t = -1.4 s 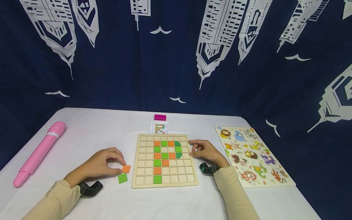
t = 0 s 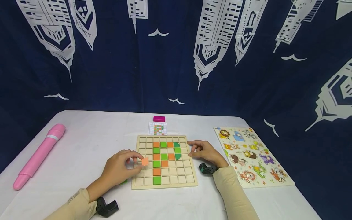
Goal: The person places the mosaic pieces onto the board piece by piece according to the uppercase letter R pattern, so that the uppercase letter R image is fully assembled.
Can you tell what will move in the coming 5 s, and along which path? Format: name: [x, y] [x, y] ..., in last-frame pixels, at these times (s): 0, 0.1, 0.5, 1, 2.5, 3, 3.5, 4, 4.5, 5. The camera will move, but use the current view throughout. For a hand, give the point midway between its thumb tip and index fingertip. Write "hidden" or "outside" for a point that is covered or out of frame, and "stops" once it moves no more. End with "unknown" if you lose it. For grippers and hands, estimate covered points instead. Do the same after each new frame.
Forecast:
orange square mosaic tile: [145, 161] [151, 163] [170, 170] [180, 173] [183, 179] stops
left hand: [147, 163] [153, 165] [172, 171] [181, 174] [183, 180] [161, 174] [143, 165] [133, 167] [125, 178] [125, 177]

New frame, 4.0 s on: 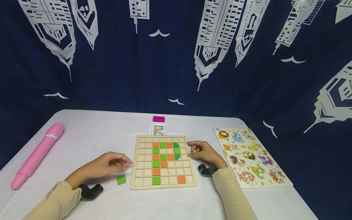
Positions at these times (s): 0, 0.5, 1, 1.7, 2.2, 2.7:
green square mosaic tile: [121, 180] [121, 180] [124, 176] [145, 167] [167, 167] [173, 168]
left hand: [133, 167] [124, 178] [125, 176] [146, 170] [168, 169] [173, 170]

